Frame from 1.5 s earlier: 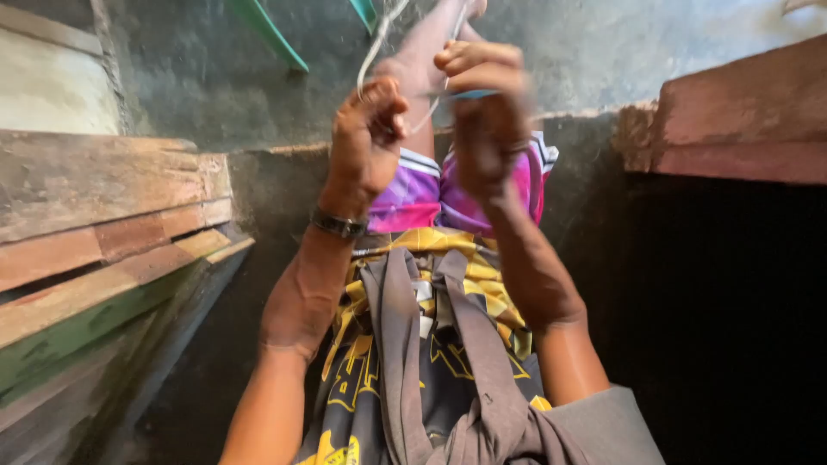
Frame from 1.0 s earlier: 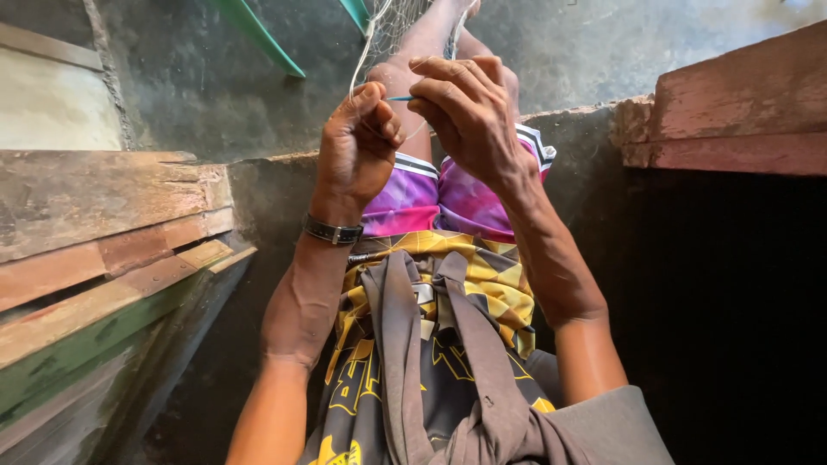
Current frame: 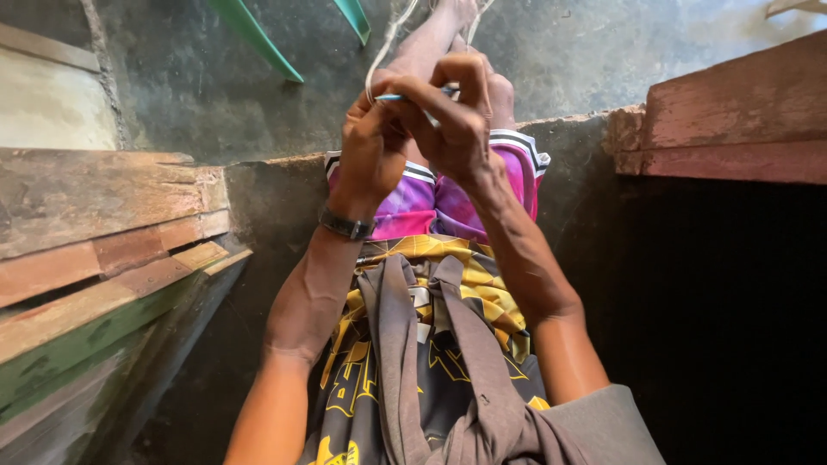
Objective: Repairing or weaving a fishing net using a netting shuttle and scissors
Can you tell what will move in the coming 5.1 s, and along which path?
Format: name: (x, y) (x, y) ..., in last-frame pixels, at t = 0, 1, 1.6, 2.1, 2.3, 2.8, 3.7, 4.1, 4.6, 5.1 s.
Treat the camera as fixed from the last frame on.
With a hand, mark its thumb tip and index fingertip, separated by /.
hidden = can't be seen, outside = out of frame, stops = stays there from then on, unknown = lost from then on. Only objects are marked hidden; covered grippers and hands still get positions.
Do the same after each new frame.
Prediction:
fishing net with white edge cord: (416, 39) (406, 74) (364, 67) (346, 70) (348, 73) (352, 56) (352, 54) (345, 67) (351, 72) (360, 63)
blue netting shuttle: (411, 96) (420, 214) (455, 169) (369, 131) (370, 129) (357, 104) (324, 86) (358, 103) (383, 98) (363, 103)
left hand: (392, 93)/(397, 87) (424, 131)/(412, 106) (332, 98)/(329, 81) (319, 117)/(326, 109) (320, 120)/(325, 111) (346, 114)/(342, 107) (371, 127)/(334, 122) (340, 105)/(322, 125) (342, 111)/(325, 133) (358, 112)/(335, 126)
right hand: (392, 98)/(392, 77) (419, 204)/(413, 203) (458, 175)/(445, 131) (376, 141)/(380, 138) (375, 136)/(379, 137) (352, 109)/(354, 88) (317, 125)/(308, 84) (356, 96)/(367, 95) (379, 97)/(399, 95) (361, 114)/(355, 96)

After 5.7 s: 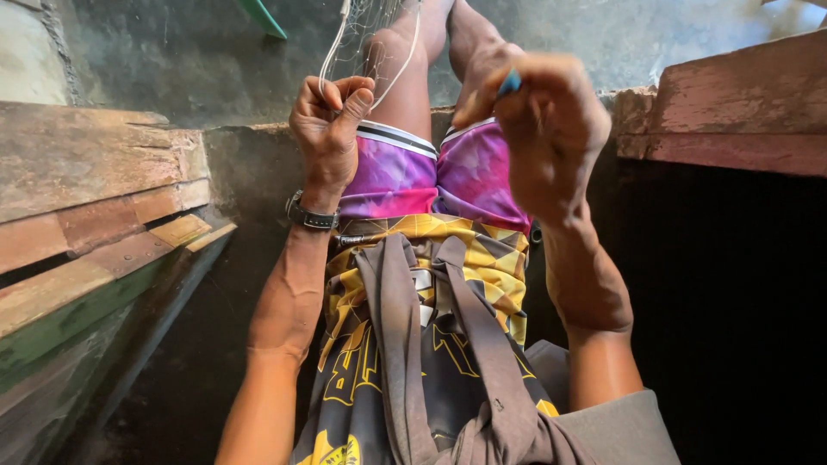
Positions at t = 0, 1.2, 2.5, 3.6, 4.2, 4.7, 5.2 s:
fishing net with white edge cord: (373, 45) (392, 77) (465, 34) (416, 28) (427, 30) (430, 31) (422, 51)
blue netting shuttle: (510, 84) (410, 273) (660, 212) (442, 77) (446, 86) (575, 131) (427, 229)
left hand: (368, 93)/(339, 108) (385, 121)/(353, 129) (457, 100)/(433, 90) (391, 69)/(365, 92) (409, 74)/(385, 93) (422, 69)/(392, 82) (424, 101)/(385, 107)
right hand: (506, 84)/(491, 84) (416, 278)/(408, 263) (667, 211)/(628, 197) (436, 78)/(455, 73) (441, 89)/(453, 73) (554, 130)/(551, 121) (423, 235)/(421, 221)

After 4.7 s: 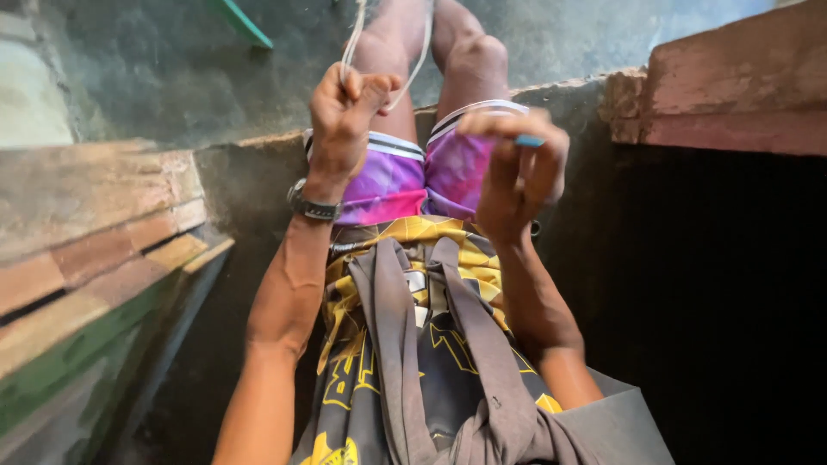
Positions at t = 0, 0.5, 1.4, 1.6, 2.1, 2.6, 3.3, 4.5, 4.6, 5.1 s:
fishing net with white edge cord: (389, 41) (385, 61) (374, 55) (364, 61) (363, 43) (353, 50) (374, 27) (503, 79) (513, 78) (505, 73)
blue netting shuttle: hidden (426, 225) (414, 116) (387, 124) (356, 164) (379, 116) (332, 168) (598, 184) (606, 189) (583, 161)
left hand: (385, 80)/(357, 96) (392, 110)/(353, 120) (352, 108)/(332, 116) (351, 106)/(333, 113) (346, 98)/(321, 110) (361, 110)/(322, 116) (349, 108)/(322, 102) (498, 118)/(481, 123) (510, 121)/(491, 124) (496, 107)/(477, 110)
right hand: (506, 141)/(503, 132) (403, 245)/(400, 231) (401, 111)/(404, 94) (388, 116)/(392, 104) (346, 199)/(344, 206) (402, 112)/(393, 100) (357, 156)/(350, 160) (531, 175)/(527, 170) (532, 180)/(534, 170) (546, 239)/(556, 228)

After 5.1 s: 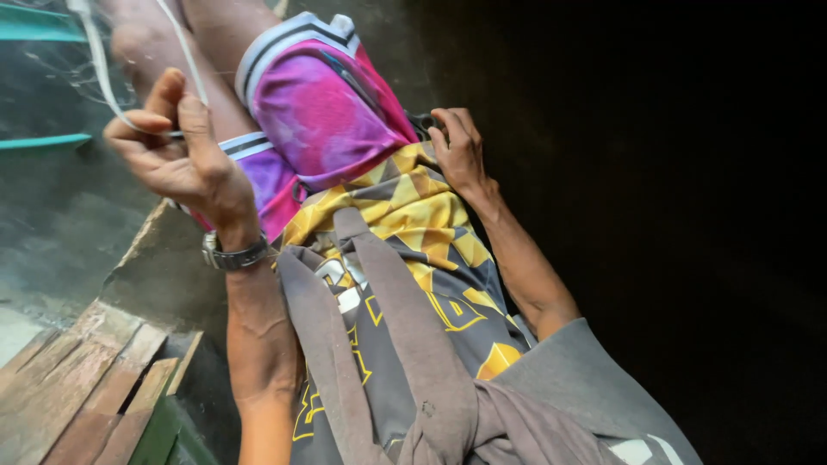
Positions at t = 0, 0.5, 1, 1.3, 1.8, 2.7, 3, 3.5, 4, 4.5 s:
fishing net with white edge cord: (145, 65) (104, 94) (123, 99) (93, 111) (108, 131) (120, 133) (113, 142) (116, 159) outside outside
black-handled scissors: (424, 124) (426, 127) (424, 162) (428, 150) (386, 180) (230, 164) (223, 162) (231, 168) (339, 3) (372, 47)
left hand: (183, 104)/(165, 127) (166, 139)/(147, 158) (175, 147)/(162, 172) (154, 158)/(142, 190) (169, 174)/(160, 211) (178, 183)/(164, 219) (170, 186)/(157, 225) (171, 206)/(157, 245) (47, 300)/(34, 320) outside
right hand: (436, 129)/(435, 113) (435, 148)/(436, 133) (413, 150)/(410, 155) (435, 159)/(421, 153) (384, 202)/(367, 174) (257, 193)/(222, 152) (253, 186)/(214, 154) (249, 192)/(218, 172) (302, 27)/outside (358, 62)/(367, 20)

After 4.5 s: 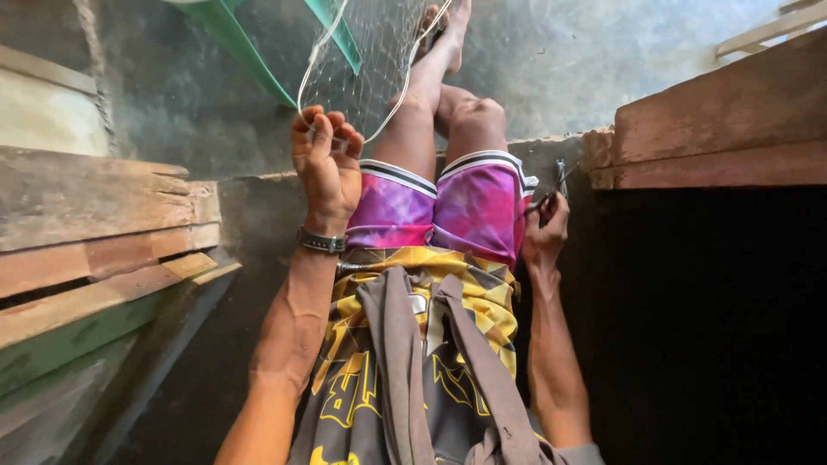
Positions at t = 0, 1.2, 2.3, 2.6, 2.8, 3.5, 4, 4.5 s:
fishing net with white edge cord: (368, 65) (447, 77) (448, 75) (394, 66) (367, 73) (391, 83) (395, 90) (389, 94)
black-handled scissors: (543, 204) (566, 117) (564, 90) (549, 100) (523, 108) (431, 137) (442, 137) (444, 142)
left hand: (318, 115)/(315, 110) (374, 96)/(373, 98) (387, 115)/(364, 125) (382, 118)/(355, 133) (380, 120)/(352, 134) (398, 137)/(371, 139) (408, 132)/(381, 135) (407, 134)/(380, 138)
right hand: (533, 203)/(558, 190) (573, 126)/(557, 111) (574, 98)/(551, 88) (528, 109)/(550, 97) (453, 161)/(486, 126) (442, 158)/(449, 133) (450, 155)/(457, 133) (454, 154)/(458, 135)

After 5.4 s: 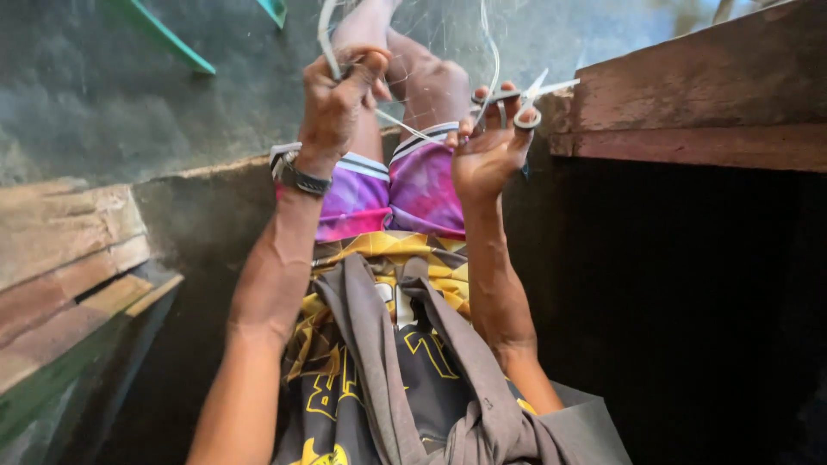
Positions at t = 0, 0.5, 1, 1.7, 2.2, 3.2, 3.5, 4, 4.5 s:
fishing net with white edge cord: (413, 65) (377, 54) (375, 54) (334, 31) (317, 29) (284, 33) (281, 30) (290, 35) (307, 39)
black-handled scissors: (527, 97) (484, 85) (473, 89) (395, 89) (395, 80) (391, 111) (387, 111) (378, 111) (377, 101)
left hand: (381, 56)/(389, 59) (322, 68)/(335, 71) (370, 96)/(353, 81) (348, 89)/(329, 69) (348, 88)/(331, 65) (266, 71)/(263, 66) (270, 68)/(270, 68) (296, 73)/(296, 72) (309, 79)/(310, 78)
right hand: (525, 112)/(503, 90) (487, 100)/(465, 78) (471, 112)/(450, 87) (411, 116)/(419, 78) (418, 102)/(421, 71) (388, 147)/(402, 106) (389, 153)/(396, 107) (381, 148)/(393, 99) (387, 131)/(395, 92)

